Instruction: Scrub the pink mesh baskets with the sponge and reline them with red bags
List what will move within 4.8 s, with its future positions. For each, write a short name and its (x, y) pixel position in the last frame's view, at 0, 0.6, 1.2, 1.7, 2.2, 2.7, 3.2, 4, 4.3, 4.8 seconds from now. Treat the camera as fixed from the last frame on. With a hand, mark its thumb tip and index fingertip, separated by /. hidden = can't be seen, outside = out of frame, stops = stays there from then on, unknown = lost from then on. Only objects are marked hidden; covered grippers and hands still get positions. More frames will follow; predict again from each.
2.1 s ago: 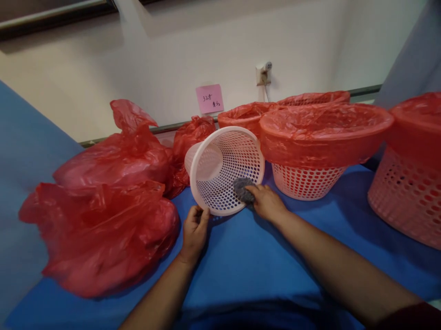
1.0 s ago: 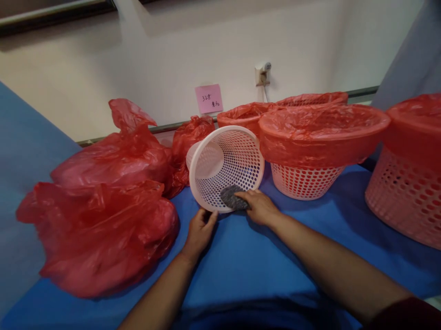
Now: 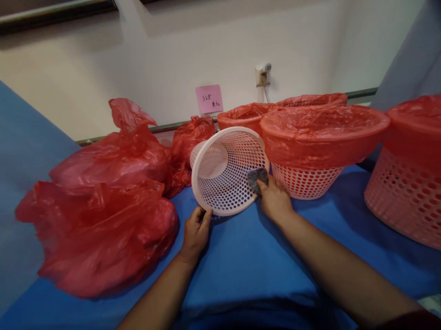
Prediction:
gray scrubbing sponge cloth: (257, 180) (240, 196) (226, 212) (226, 205) (237, 196) (240, 192) (239, 194) (243, 191) (230, 202) (236, 200)
right hand: (262, 194)/(253, 184) (251, 207)/(240, 193) (238, 220)/(225, 205) (241, 216)/(227, 203) (253, 205)/(236, 197) (254, 204)/(239, 194) (253, 203)/(239, 194) (254, 201)/(241, 191) (247, 212)/(231, 201) (250, 209)/(236, 199)

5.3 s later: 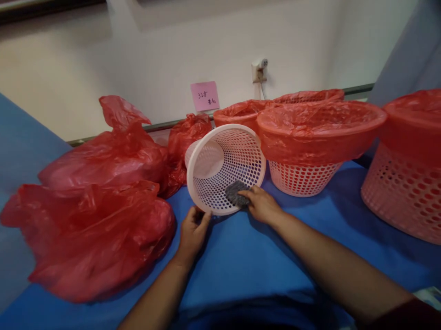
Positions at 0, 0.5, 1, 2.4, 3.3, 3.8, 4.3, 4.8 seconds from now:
pale pink mesh basket: (225, 170) (223, 171) (221, 171) (224, 169) (213, 176) (214, 171) (221, 165) (205, 178)
gray scrubbing sponge cloth: (237, 193) (250, 180) (249, 182) (234, 196) (249, 173) (194, 212) (146, 191) (248, 168)
left hand: (212, 212)/(209, 211) (201, 209)/(200, 211) (197, 207)/(196, 210) (211, 210)/(206, 209) (183, 210)/(180, 210) (180, 213)/(183, 210) (188, 213)/(179, 201) (180, 212)/(170, 202)
right hand: (251, 204)/(237, 193) (261, 192)/(249, 183) (259, 193)/(248, 183) (248, 207)/(235, 195) (258, 186)/(252, 174) (205, 220)/(192, 206) (173, 203)/(155, 195) (248, 177)/(250, 165)

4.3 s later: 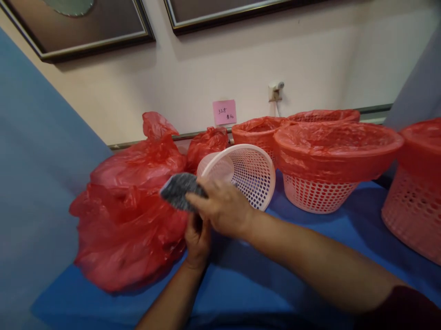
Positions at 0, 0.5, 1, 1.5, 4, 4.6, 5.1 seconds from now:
pale pink mesh basket: (241, 174) (225, 185) (229, 179) (230, 182) (224, 183) (225, 183) (231, 180)
gray scrubbing sponge cloth: (183, 192) (265, 179) (233, 224) (221, 237) (260, 210) (243, 182) (216, 230)
left hand: (210, 216)/(202, 204) (203, 214)/(194, 204) (208, 213)/(203, 200) (195, 218)/(204, 201) (199, 212)/(196, 199) (204, 212)/(206, 199) (192, 217)/(205, 201)
right hand: (203, 204)/(188, 196) (265, 187)/(266, 176) (238, 222)/(232, 211) (237, 235)/(222, 234) (252, 205)/(249, 211) (243, 184)/(243, 171) (233, 233)/(218, 230)

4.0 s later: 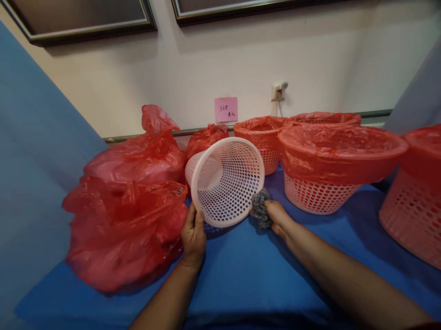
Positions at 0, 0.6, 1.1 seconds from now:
gray scrubbing sponge cloth: (260, 210) (246, 181) (216, 229)
left hand: (200, 210)/(196, 197) (205, 211)/(206, 197) (192, 215)/(205, 200)
right hand: (253, 204)/(249, 210) (246, 183)/(246, 170) (234, 232)/(219, 229)

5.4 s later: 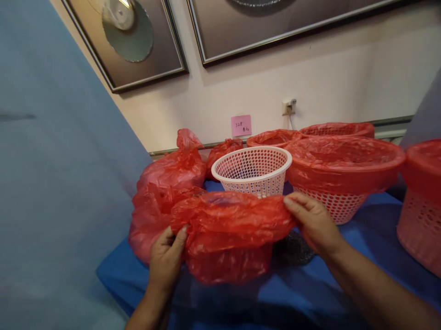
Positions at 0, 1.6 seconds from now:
red plastic liner bag: (231, 231) (215, 204)
right hand: (281, 202)/(279, 207) (239, 182)/(241, 166)

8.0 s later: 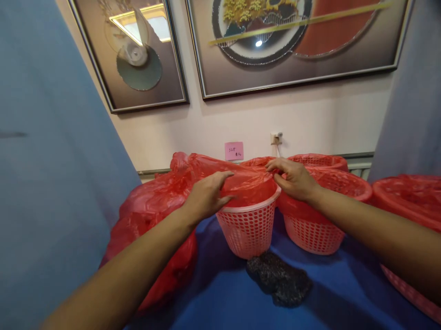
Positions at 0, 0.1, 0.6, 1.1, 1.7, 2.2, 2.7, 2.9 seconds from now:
pale pink mesh basket: (248, 225) (248, 225) (248, 225) (248, 225) (241, 232) (235, 226) (231, 224) (229, 224)
red plastic liner bag: (238, 182) (236, 182) (239, 192) (239, 190) (237, 190) stops
left hand: (231, 200)/(232, 185) (230, 200)/(233, 197) (223, 222)/(227, 224) (219, 219)/(221, 219) (218, 224)/(225, 216) (193, 200)/(193, 186) (196, 195)/(197, 188) (205, 192)/(201, 189)
right hand: (275, 179)/(267, 179) (274, 186)/(267, 188) (279, 201)/(277, 203) (286, 211)/(292, 217) (239, 215)/(231, 210) (258, 210)/(251, 208) (253, 211)/(241, 200) (238, 216)/(229, 207)

